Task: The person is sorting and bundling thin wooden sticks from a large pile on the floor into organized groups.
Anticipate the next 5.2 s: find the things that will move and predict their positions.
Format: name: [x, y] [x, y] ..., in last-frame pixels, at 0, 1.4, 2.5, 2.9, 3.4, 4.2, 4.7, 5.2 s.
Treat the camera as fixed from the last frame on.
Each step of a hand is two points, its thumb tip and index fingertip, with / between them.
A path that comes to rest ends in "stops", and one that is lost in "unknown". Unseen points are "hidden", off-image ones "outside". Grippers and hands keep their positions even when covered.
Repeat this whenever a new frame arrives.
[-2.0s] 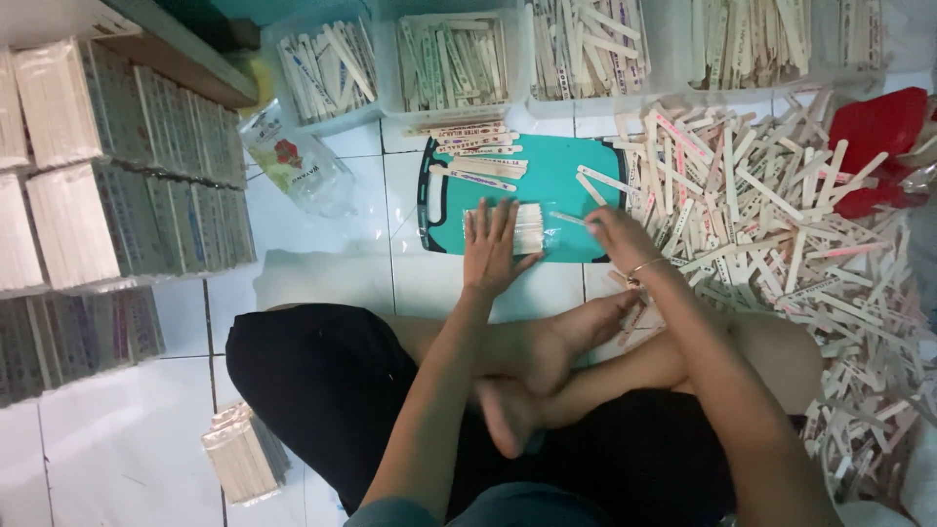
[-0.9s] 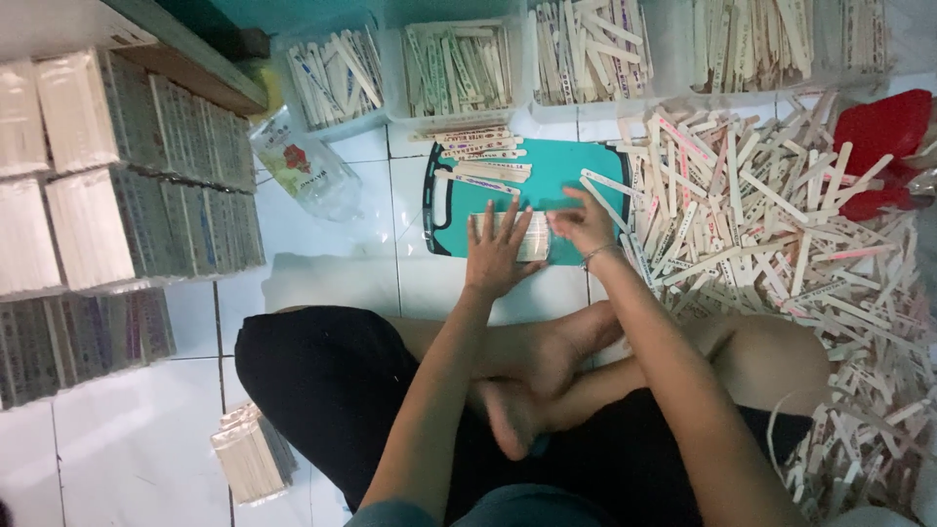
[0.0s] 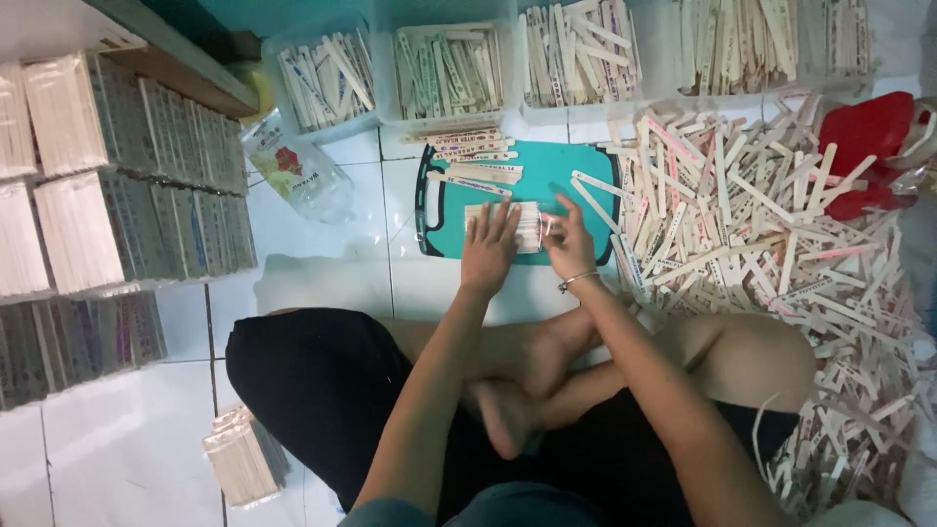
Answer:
flat clear packet of wooden sticks: [505, 227] [500, 231] [502, 231] [501, 234] [502, 230] [546, 303] [539, 303] [550, 301]
single wooden stick: [591, 202] [561, 237] hidden hidden hidden hidden hidden hidden
left hand: [518, 240]/[520, 208] [522, 238]/[513, 204] [520, 248]/[514, 207] [521, 249]/[515, 210] [522, 266]/[507, 203] [522, 296]/[511, 291] [519, 293]/[514, 270] [537, 291]/[531, 292]
right hand: [544, 240]/[558, 196] [565, 238]/[561, 234] [554, 244]/[553, 249] [594, 243]/[589, 241] [537, 247]/[554, 218] [566, 295]/[579, 279] [563, 289]/[561, 259] [633, 249]/[656, 272]

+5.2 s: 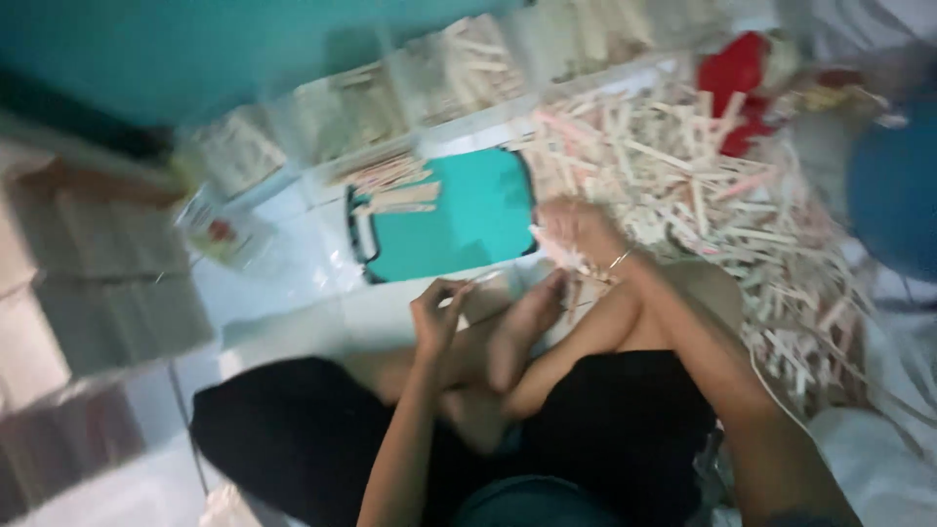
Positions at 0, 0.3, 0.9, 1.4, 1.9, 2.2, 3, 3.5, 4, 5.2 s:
flat clear packet of wooden sticks: [483, 294] [480, 280] [501, 264] [460, 290] [399, 318] [398, 319] [395, 335] [410, 357] outside hidden
stack of wrapped stick packets: [228, 509] [228, 509] [228, 509] [228, 509] [228, 509] [228, 509] [228, 509] [228, 509] [228, 509] [205, 511]
left hand: [468, 288]/[464, 291] [469, 281]/[459, 278] [483, 265]/[464, 260] [450, 293]/[424, 292] [393, 322]/[373, 319] [404, 331]/[379, 325] [389, 337]/[369, 342] [427, 347]/[381, 336] outside [260, 484]/[165, 503]
right hand: [538, 227]/[564, 243] [804, 86]/[815, 71] [758, 123]/[756, 121] [740, 140]/[743, 141] [506, 253]/[499, 199] [408, 306]/[399, 262] [421, 318]/[426, 294] [424, 356]/[411, 336] [484, 306]/[471, 277] [480, 345]/[466, 329]

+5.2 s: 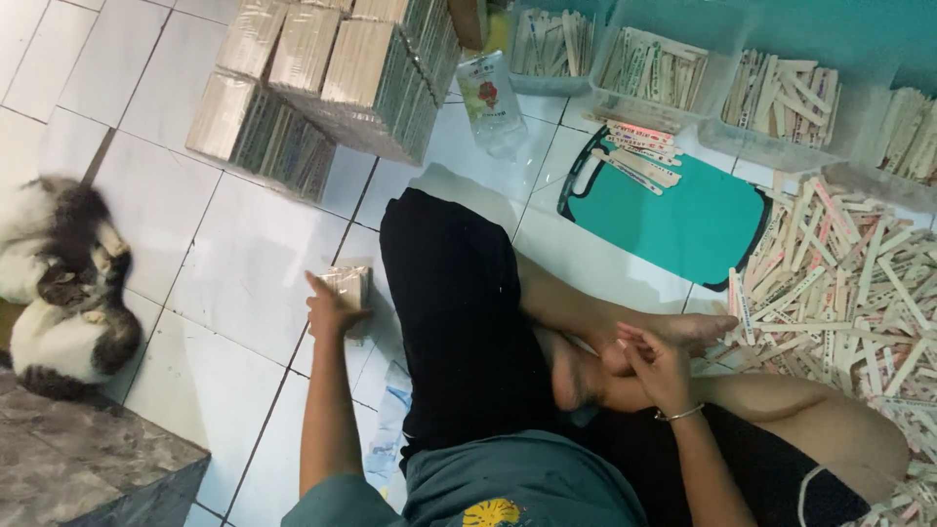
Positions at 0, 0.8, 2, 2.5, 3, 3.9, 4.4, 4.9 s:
stack of wrapped stick packets: [347, 293] [326, 241] [698, 255] [728, 248] [729, 247] [736, 249] [718, 252] [687, 248]
left hand: [370, 310]/[311, 270] [334, 271]/[305, 252] [659, 286]/[679, 238] [672, 273]/[690, 231] [666, 274]/[683, 231] [672, 276]/[686, 232] [668, 278]/[684, 234] [660, 279]/[680, 226]
right hand: [622, 344]/[618, 323] [630, 331]/[628, 312] [672, 282]/[698, 254] outside outside outside outside [674, 247]/[677, 227]

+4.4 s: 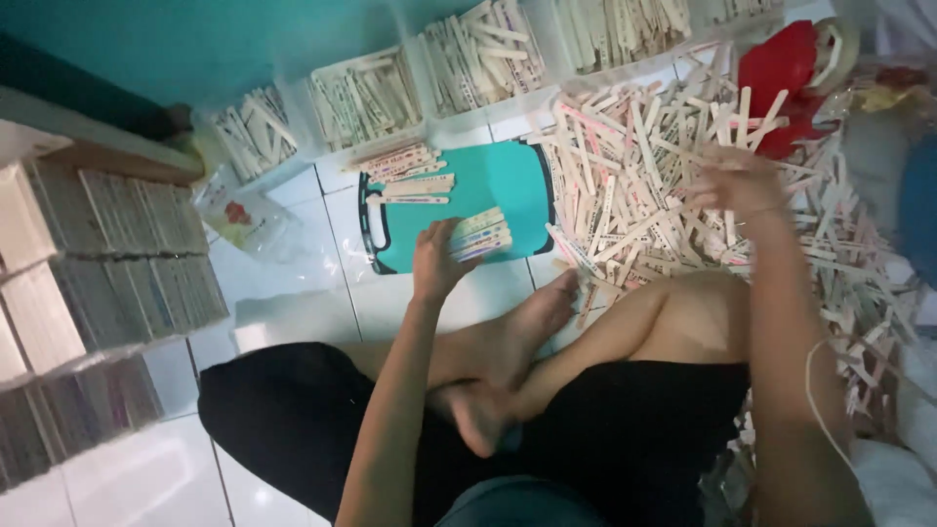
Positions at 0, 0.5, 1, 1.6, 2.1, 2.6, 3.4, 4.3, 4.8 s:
stack of wrapped stick packets: [479, 236] [463, 242] [474, 235] [478, 240] [481, 202] [483, 196] [477, 200] [464, 208] [478, 205]
left hand: [476, 263]/[460, 221] [474, 266]/[452, 216] [478, 265]/[456, 224] [483, 265]/[451, 219] [478, 231]/[458, 190] [477, 230]/[458, 186] [473, 229]/[449, 189] [471, 242]/[452, 199] [470, 239]/[451, 202]
right hand: [713, 178]/[707, 160] [464, 233]/[457, 211] [477, 255]/[490, 223] [500, 252]/[479, 211] [792, 80]/[801, 79] [869, 61]/[881, 57] [788, 146]/[795, 150] [469, 215]/[477, 168] [477, 227]/[507, 210]

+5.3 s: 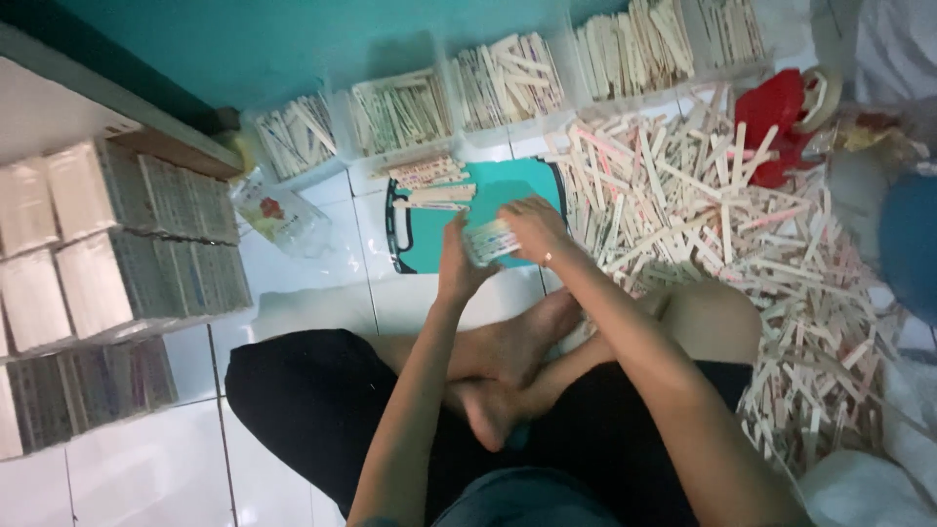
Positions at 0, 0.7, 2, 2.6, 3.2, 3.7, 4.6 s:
stack of wrapped stick packets: [493, 239] [395, 305] [197, 339] stops
small group of printed sticks: [439, 196] [439, 196] [439, 196] [439, 196] [422, 167] [434, 152] [434, 152]
empty clear plastic sleeve: hidden hidden hidden hidden hidden [381, 229] [485, 201]
left hand: [500, 272]/[464, 213] [407, 338]/[355, 304] [191, 362]/[194, 351] [415, 269]/[407, 247] [440, 220]/[438, 192] [384, 238]/[378, 240] [489, 242]/[481, 221]
right hand: [512, 254]/[501, 216] [408, 348]/[417, 270] [633, 284]/[640, 245] [571, 203]/[622, 142] [607, 180]/[647, 118] [619, 186]/[680, 125] [664, 196]/[751, 155]

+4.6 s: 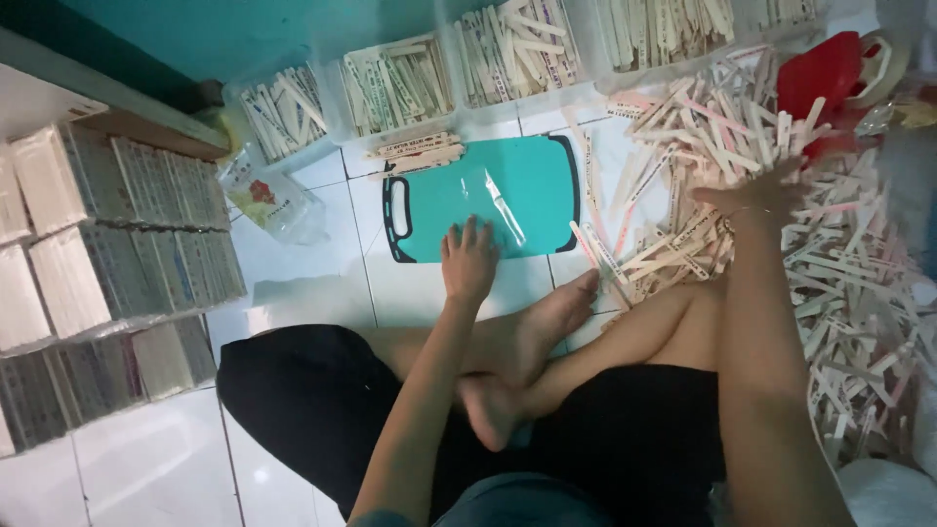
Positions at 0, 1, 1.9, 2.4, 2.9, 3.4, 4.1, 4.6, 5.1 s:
handful of loose wooden sticks: hidden [695, 152] [776, 142] [683, 165] [681, 193] [634, 163] [629, 182] [614, 170] [651, 172]
left hand: [495, 248]/[487, 225] [501, 233]/[476, 206] [684, 222]/[643, 123] [712, 233]/[697, 131] [676, 217]/[674, 172] [661, 173]/[609, 153] [658, 200]/[650, 177] [644, 170]/[618, 148] [655, 199]/[647, 180]
right hand: [694, 197]/[802, 152] [683, 206]/[733, 133] [759, 171]/[797, 144] [675, 170]/[714, 132] [678, 179]/[699, 159] [649, 214]/[661, 191] [634, 193]/[643, 157] [626, 224]/[646, 166] [666, 218]/[744, 140]

